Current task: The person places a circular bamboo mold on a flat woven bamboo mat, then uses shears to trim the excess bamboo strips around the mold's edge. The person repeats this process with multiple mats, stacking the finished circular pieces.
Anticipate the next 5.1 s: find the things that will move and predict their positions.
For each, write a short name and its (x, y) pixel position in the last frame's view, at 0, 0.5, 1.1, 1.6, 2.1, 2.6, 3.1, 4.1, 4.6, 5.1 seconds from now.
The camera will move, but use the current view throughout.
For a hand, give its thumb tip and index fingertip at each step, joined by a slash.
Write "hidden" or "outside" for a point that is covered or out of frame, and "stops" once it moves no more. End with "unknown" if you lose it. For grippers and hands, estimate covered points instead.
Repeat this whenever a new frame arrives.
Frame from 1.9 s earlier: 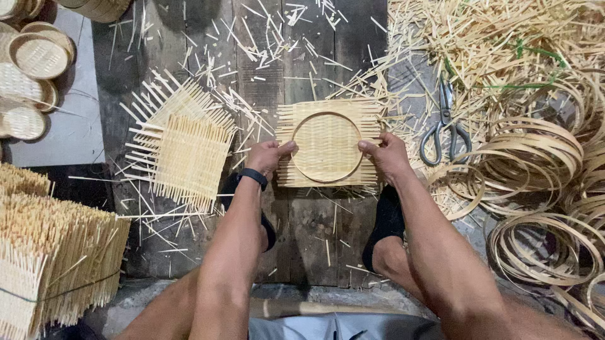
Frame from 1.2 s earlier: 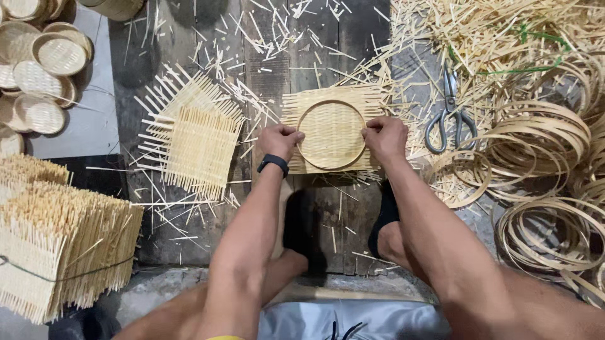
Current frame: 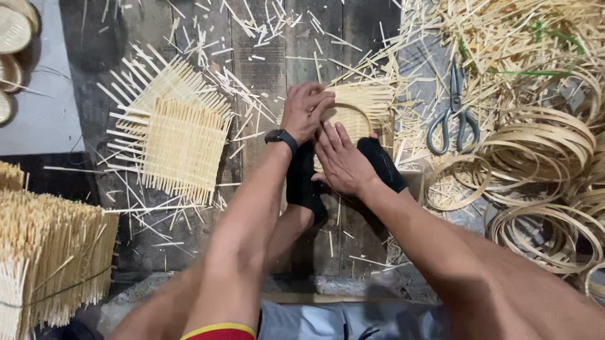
woven bamboo mat: (348, 123) (330, 132) (324, 131) (329, 105) (334, 87) (342, 97) (351, 104) (350, 113) (343, 106) (344, 101)
bamboo rim ring: (342, 134) (331, 130) (324, 131) (322, 134) (331, 120) (341, 131) (355, 136) (352, 142) (344, 137) (349, 137)
round wooden mold: hidden hidden hidden (322, 133) (332, 122) (343, 131) (356, 138) (357, 140) (346, 137) (351, 137)
metal shears: (455, 110) (455, 110) (455, 110) (455, 110) (450, 115) (420, 143) (402, 125) (406, 126) (405, 123) (398, 121)
left hand: (330, 101)/(332, 94) (323, 92)/(325, 91) (333, 109)/(325, 93) (302, 164)/(303, 154) (347, 143)/(323, 101) (358, 156)/(335, 109) (352, 163)/(356, 111) (342, 160)/(361, 116) (363, 153)/(326, 113) (366, 162)/(347, 110)
right hand: (312, 178)/(317, 139) (333, 109)/(335, 87) (420, 53)/(411, 55) (412, 175)/(418, 175) (431, 147)/(456, 131) (404, 158)/(424, 138) (399, 142)/(426, 125) (414, 133)/(424, 125) (406, 143)/(430, 126) (401, 139)/(419, 126)

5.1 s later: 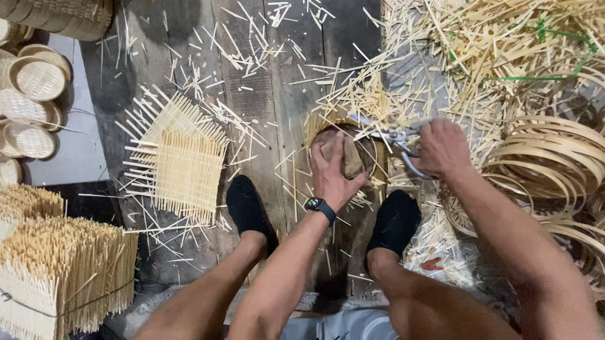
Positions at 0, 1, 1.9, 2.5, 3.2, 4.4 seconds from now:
woven bamboo mat: (338, 121) (350, 131) (344, 129) (341, 124) (366, 136) (351, 136)
bamboo rim ring: (344, 155) (348, 158) (344, 156) (339, 153) (358, 164) (351, 168)
round wooden mold: (346, 155) (349, 159) (344, 157) (336, 154) (351, 171) (348, 166)
metal shears: (397, 137) (396, 138) (391, 135) (466, 171) (438, 110) (438, 110)
left hand: (364, 179)/(340, 130) (346, 179)/(352, 136) (341, 189)/(361, 160) (353, 168)/(325, 138) (353, 135)/(350, 129) (329, 184)/(331, 181)
right hand: (405, 153)/(425, 139) (408, 145)/(419, 136) (413, 142)/(421, 135) (463, 183)/(479, 188) (392, 162)/(399, 154) (375, 182)/(377, 187)

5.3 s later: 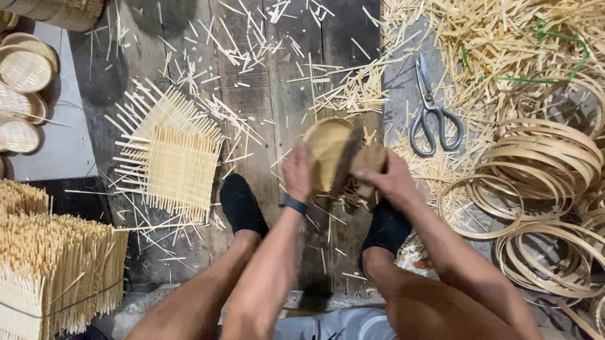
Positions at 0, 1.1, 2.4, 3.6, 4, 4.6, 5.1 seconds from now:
woven bamboo mat: (326, 153) (235, 13) (238, 2) stops
bamboo rim ring: (328, 154) (235, 13) (238, 2) stops
round wooden mold: (359, 163) (388, 174) (324, 146) hidden hidden hidden hidden
woven bamboo mat: (181, 172) (181, 172) (175, 112) (336, 144) stops
bamboo rim ring: hidden hidden hidden hidden hidden (597, 187) (348, 161)
left hand: (306, 147)/(304, 142) (243, 59)/(251, 48) (215, 164)/(204, 143) (274, 147)/(246, 135) (254, 130)/(234, 123) (387, 142)/(389, 123) (314, 124)/(321, 141)
right hand: (358, 176)/(365, 154) (406, 183)/(403, 162) (381, 142)/(367, 141) (487, 159)/(498, 158) (539, 185)/(539, 189) (575, 154)/(581, 148) (361, 184)/(372, 150)

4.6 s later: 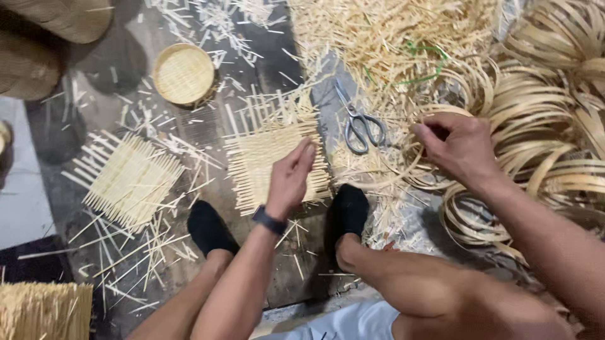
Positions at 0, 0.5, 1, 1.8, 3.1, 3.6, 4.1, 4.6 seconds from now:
woven bamboo mat: (272, 162) (272, 162) (272, 162) (272, 162) (272, 162) (275, 173) (272, 173) (278, 150)
bamboo rim ring: (437, 146) (275, 148) (257, 194) (264, 167) (280, 172) (282, 174) (280, 178) (286, 167)
left hand: (310, 149)/(309, 138) (249, 128)/(256, 141) (150, 97)/(207, 159) (219, 133)/(211, 153) (251, 176)/(244, 172) (253, 180)/(246, 176) (254, 182)/(248, 177) (271, 150)/(272, 145)
right hand: (416, 129)/(422, 127) (286, 159)/(286, 135) (216, 139)/(234, 144) (289, 119)/(298, 141) (306, 159)/(309, 154) (306, 159)/(309, 154) (301, 166)/(302, 158) (271, 197)/(264, 170)

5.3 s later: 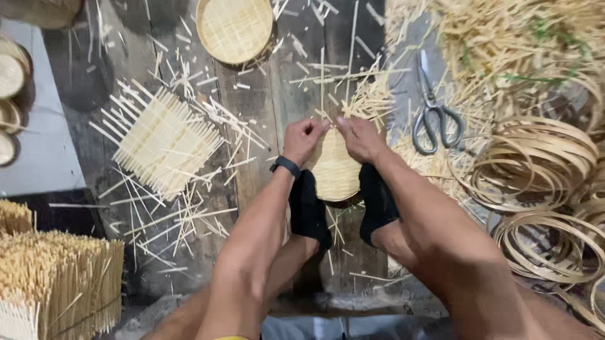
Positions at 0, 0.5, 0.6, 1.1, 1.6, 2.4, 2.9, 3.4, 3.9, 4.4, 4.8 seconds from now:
round wooden mold: hidden (332, 155) (332, 163) (336, 161) (343, 162) (352, 166) (356, 168) (356, 172) (350, 167) (339, 166) (340, 163)
metal shears: (432, 108) (432, 108) (432, 108) (424, 129) (431, 185) (398, 163) (398, 155) (389, 149) (392, 150) stops
woven bamboo mat: (337, 162) (358, 188) (372, 185) (364, 145) (367, 143) (364, 147) (367, 149) (374, 152) (366, 147) (367, 142) (360, 138)
bamboo rim ring: (337, 161) (334, 156) (333, 166) (336, 163) (342, 163) (350, 166) (352, 170) (352, 173) (347, 167) (339, 166) (339, 162)
left hand: (327, 127)/(323, 133) (331, 188)/(340, 181) (327, 204)/(340, 195) (356, 176)/(318, 142) (355, 189)/(338, 142) (357, 188)/(336, 150) (352, 190)/(344, 149) (342, 190)/(358, 154) (352, 192)/(343, 155) (359, 183)/(317, 151) (344, 185)/(323, 147)
right hand: (340, 123)/(342, 133) (473, 157)/(476, 156) (440, 160)/(443, 155) (419, 158)/(425, 143) (396, 189)/(398, 196) (406, 177)/(423, 162) (409, 168)/(427, 154) (403, 164)/(417, 149) (403, 160)/(416, 147) (405, 162)/(421, 143) (402, 165)/(414, 147)

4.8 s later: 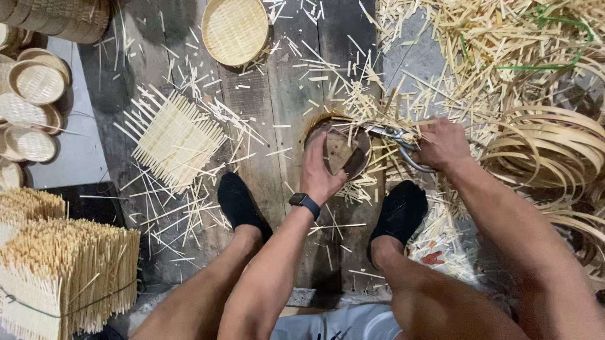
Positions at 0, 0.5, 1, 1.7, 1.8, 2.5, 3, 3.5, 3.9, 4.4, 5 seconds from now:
round wooden mold: (338, 149) (345, 151) (345, 152) (345, 154) (345, 155) (332, 144) (337, 157) (353, 160) (348, 158) (352, 154) (345, 153)
metal shears: (397, 135) (400, 131) (396, 132) (396, 129) (404, 126) (463, 137) (432, 99) (439, 103) stops
woven bamboo mat: (336, 119) (344, 121) (347, 121) (339, 123) (341, 124) (332, 115) (343, 126) (367, 134) (351, 127) (353, 125) (335, 124)
bamboo rim ring: (337, 148) (343, 151) (342, 152) (341, 153) (342, 154) (332, 145) (337, 155) (354, 158) (349, 157) (352, 156) (344, 155)
left hand: (342, 171)/(321, 132) (333, 173)/(346, 135) (359, 171)/(328, 129) (343, 180)/(347, 130) (340, 180)/(348, 130) (339, 156)/(314, 136) (328, 128)/(323, 123) (356, 126)/(352, 122) (316, 146)/(313, 149) (324, 161)/(325, 157) (329, 173)/(328, 165)
right hand: (405, 152)/(419, 134) (419, 151)/(424, 126) (419, 133)/(426, 127) (412, 139)/(425, 134) (420, 139)/(430, 133) (451, 135)/(461, 141) (422, 131)/(434, 127) (379, 154)/(383, 155) (378, 165)/(386, 166) (380, 167)/(381, 170) (374, 166)/(374, 165)

